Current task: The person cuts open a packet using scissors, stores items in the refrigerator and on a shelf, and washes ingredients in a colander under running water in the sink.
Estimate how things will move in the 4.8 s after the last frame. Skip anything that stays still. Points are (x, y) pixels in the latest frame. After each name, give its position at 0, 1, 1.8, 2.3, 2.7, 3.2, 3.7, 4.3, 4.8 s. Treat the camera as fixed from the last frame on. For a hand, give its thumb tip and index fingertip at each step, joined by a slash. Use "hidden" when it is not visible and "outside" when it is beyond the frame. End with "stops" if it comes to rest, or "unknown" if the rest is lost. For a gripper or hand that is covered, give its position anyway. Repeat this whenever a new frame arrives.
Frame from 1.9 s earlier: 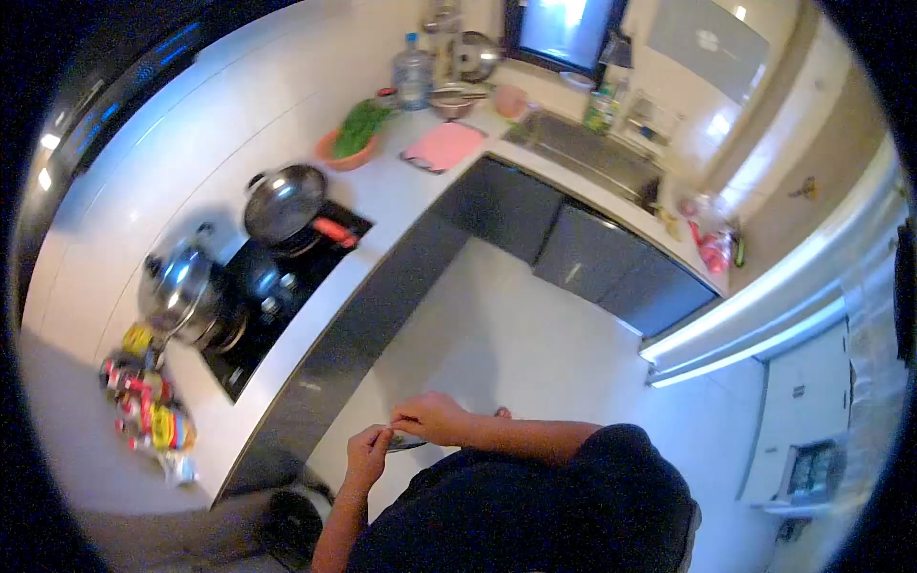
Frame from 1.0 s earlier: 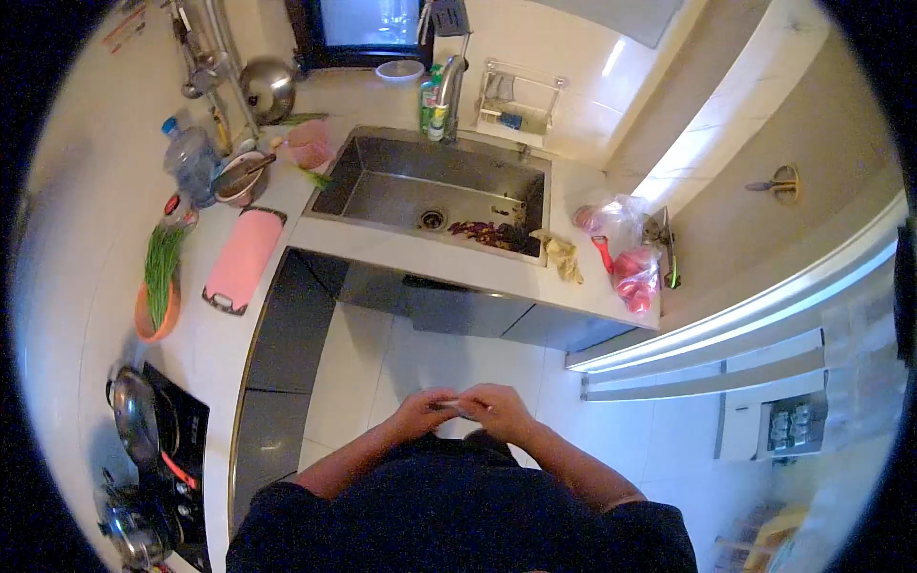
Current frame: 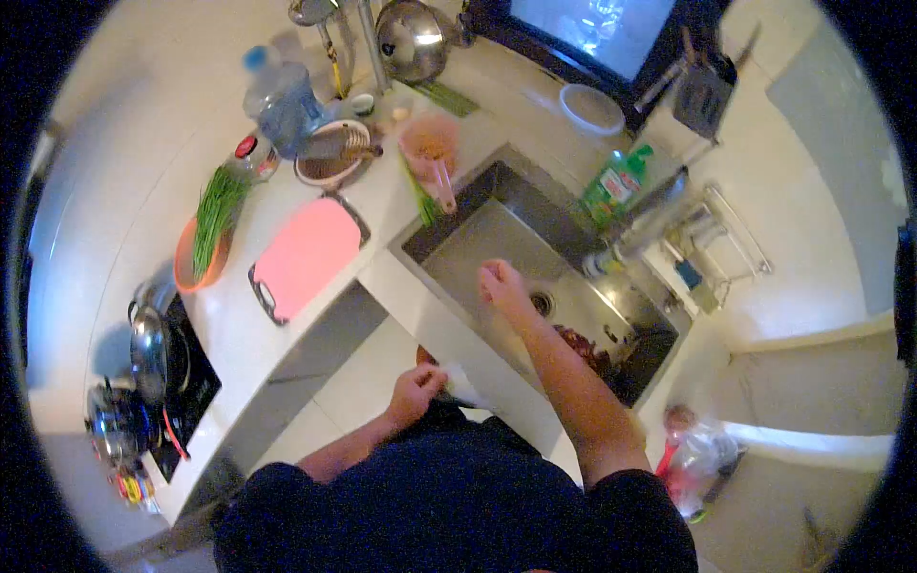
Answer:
small white and green plastic packet: (458, 382) (493, 311) (479, 316) (475, 306) (462, 312) (427, 318) (450, 322) (558, 412) (603, 448)
yellow-handled scissors: (814, 541) (814, 541) (814, 541) (814, 541) (814, 541) (814, 541) (814, 541) (814, 541) (845, 507)
pink long-handled scoop with food strips: (431, 149) (553, 279) (538, 279) (538, 279) (538, 279) (534, 273) (526, 264) stops
curved steel faucet: (640, 226) (640, 226) (671, 205) (635, 193) (637, 202) (638, 189) stops
left hand: (443, 379)/(444, 380) (470, 288)/(467, 295) (456, 292)/(456, 299) (451, 284)/(451, 290) (435, 293)/(435, 298) (399, 299)/(400, 303) (434, 295)/(429, 298) (569, 376)/(564, 379) (617, 415)/(607, 416)
right hand: (483, 273)/(483, 268) (532, 329)/(528, 336) (618, 282)/(619, 278) (614, 246)/(625, 232) (593, 265)/(608, 258) (490, 290)/(498, 282) (528, 334)/(534, 323) (802, 546)/(808, 540) unknown

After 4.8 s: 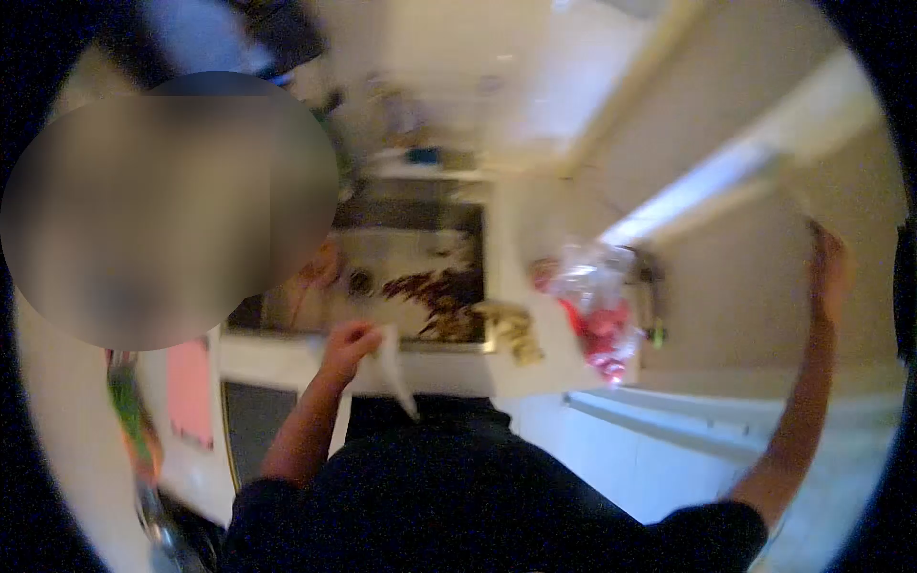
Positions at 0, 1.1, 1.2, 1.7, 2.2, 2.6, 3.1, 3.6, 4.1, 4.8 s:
small white and green plastic packet: (396, 370) (282, 360) (276, 359) (275, 365) (277, 368) (274, 366) (272, 362) (277, 363) (275, 363) (272, 352)
yellow-handled scissors: (811, 218) (325, 345) (321, 345) (325, 355) (325, 354) (324, 357) (318, 352) (316, 349) (321, 346) (312, 333)
left hand: (377, 335)/(376, 341) (281, 329)/(274, 329) (276, 328)/(269, 327) (276, 338)/(273, 333) (279, 339)/(274, 337) (277, 336)/(273, 334) (275, 330)/(272, 330) (279, 328)/(278, 326) (278, 324)/(279, 322) (274, 314)/(277, 313)
right hand: (818, 246)/(818, 231) (307, 378)/(314, 327) (302, 377)/(311, 328) (303, 387)/(309, 335) (300, 383)/(311, 343) (299, 391)/(306, 341) (288, 378)/(305, 349) (287, 376)/(300, 349) (290, 369)/(308, 348) (282, 350)/(299, 333)

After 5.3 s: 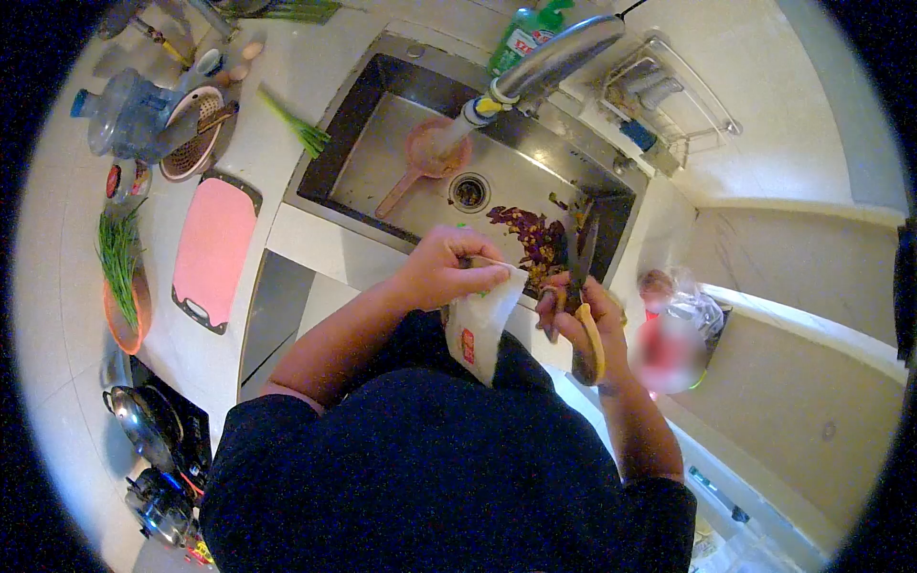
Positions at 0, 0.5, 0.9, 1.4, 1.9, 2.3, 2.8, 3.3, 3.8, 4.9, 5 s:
small white and green plastic packet: (480, 321) (498, 338) (516, 300) (515, 289) (502, 289) (500, 309) (510, 312) (510, 300) (507, 301) (490, 308) (502, 306)
yellow-handled scissors: (580, 298) (586, 289) (583, 293) (576, 281) (565, 276) (571, 320) (556, 342) (555, 333) (553, 332) (607, 319) (622, 305)
left hand: (504, 276)/(500, 274) (529, 305)/(519, 290) (522, 320)/(524, 302) (503, 281)/(511, 275) (509, 293)/(511, 272) (511, 293)/(508, 284) (523, 296)/(519, 290) (522, 284)/(520, 281) (520, 285)/(517, 281) (510, 287)/(506, 286) (520, 289)/(515, 289)
right hand: (560, 322)/(554, 283) (551, 303)/(565, 267) (549, 301)/(568, 270) (539, 293)/(566, 245) (541, 293)/(543, 260) (574, 332)/(546, 295) (538, 372)/(538, 329) (543, 353)/(531, 326) (543, 361)/(533, 325) (625, 317)/(584, 312) (640, 311)/(595, 297)

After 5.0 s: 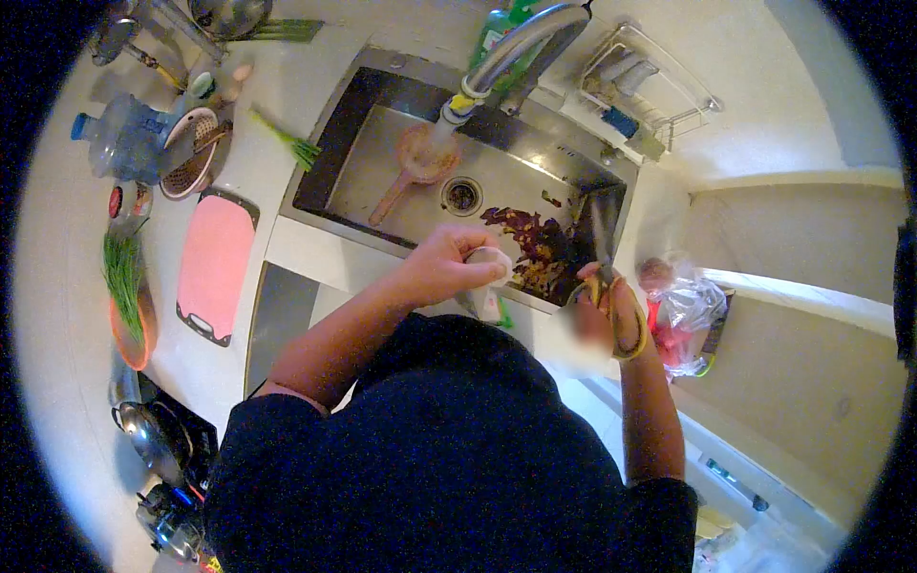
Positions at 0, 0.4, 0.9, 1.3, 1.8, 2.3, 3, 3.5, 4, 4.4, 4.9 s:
small white and green plastic packet: (486, 291) (473, 288) (435, 238) (442, 215) (457, 238) (488, 298) (499, 319) (500, 302) (501, 286) stops
yellow-handled scissors: (609, 284) (583, 246) (519, 115) (532, 104) (546, 261) (542, 331) (541, 355) (541, 341) (544, 320) (539, 312) (550, 313)
left hand: (501, 272)/(498, 274) (478, 278)/(474, 276) (427, 237)/(426, 234) (435, 214)/(432, 209) (457, 238)/(457, 231) (483, 291)/(484, 282) (500, 313)/(500, 305) (506, 293)/(501, 290) (506, 275)/(499, 276) (505, 272)/(499, 271) (512, 272)/(506, 271)
right hand: (627, 287)/(582, 278) (568, 251)/(584, 241) (515, 110)/(512, 94) (532, 100)/(532, 85) (530, 273)/(531, 245) (519, 364)/(534, 315) (518, 383)/(529, 341) (521, 389)/(525, 337) (524, 350)/(529, 322) (520, 352)/(522, 312) (552, 326)/(530, 322)

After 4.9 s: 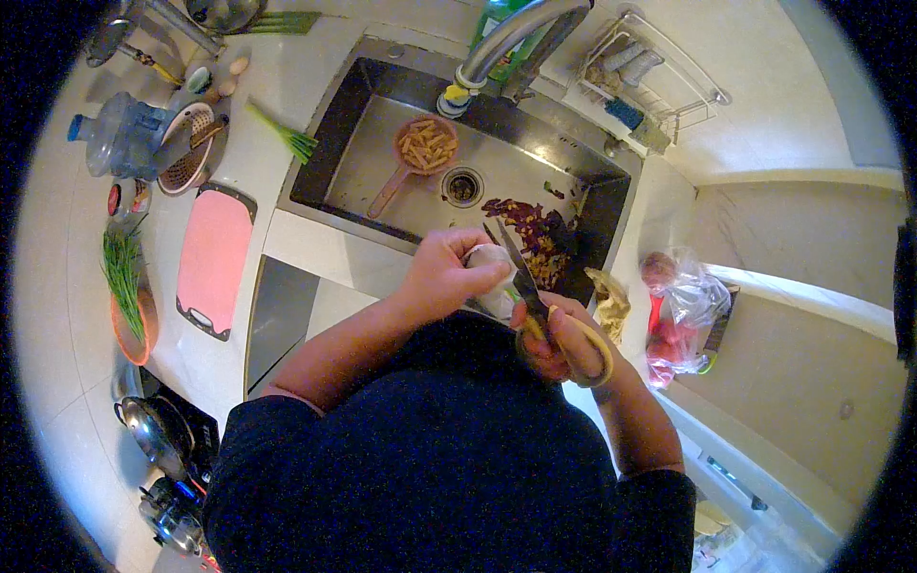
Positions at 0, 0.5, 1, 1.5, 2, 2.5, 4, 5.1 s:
right hand: (545, 328)/(523, 323) (529, 345)/(521, 324) (525, 349)/(516, 315) (520, 341)/(517, 311) (519, 351)/(516, 316) (514, 338)/(517, 317) (546, 347)/(524, 305) (533, 339)/(530, 312)

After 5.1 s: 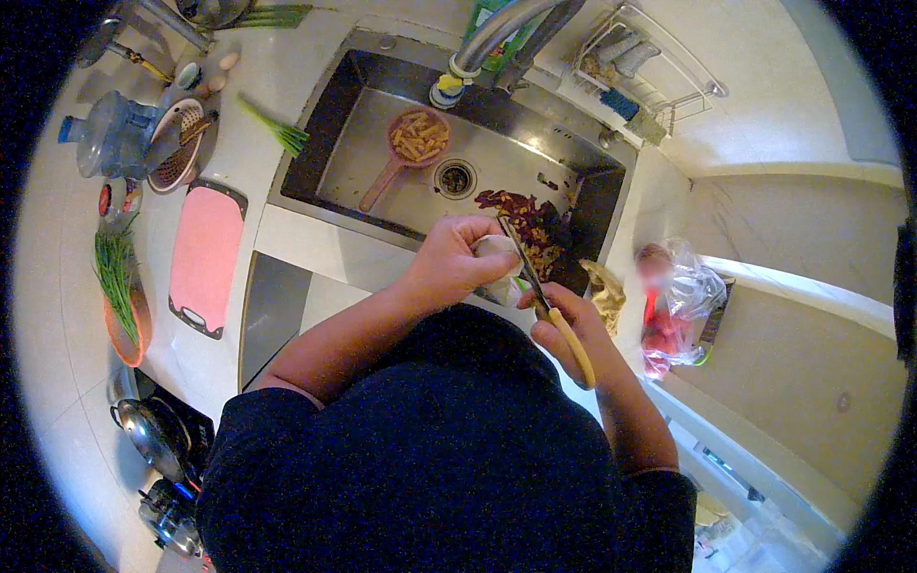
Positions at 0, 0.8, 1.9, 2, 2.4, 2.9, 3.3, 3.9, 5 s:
small white and green plastic packet: (500, 271) (501, 273) (545, 305) (549, 311) (583, 332) (612, 363) (618, 373) (607, 370) (623, 363)
yellow-handled scissors: (549, 308) (549, 308) (582, 305) (583, 309) (626, 336) (660, 357) (660, 375) (635, 370) (838, 387)
left hand: (515, 261)/(510, 258) (512, 266)/(504, 264) (546, 315)/(546, 303) (550, 323)/(543, 310) (584, 346)/(570, 333) (611, 370)/(604, 359) (612, 380)/(610, 371) (598, 376)/(597, 365) (617, 358)/(613, 355)
right hand: (531, 333)/(528, 305) (530, 339)/(528, 301) (565, 314)/(583, 304) (566, 320)/(584, 307) (599, 341)/(613, 321) (633, 373)/(646, 337) (631, 386)/(652, 353) (615, 379)/(638, 343) (833, 399)/(842, 388)

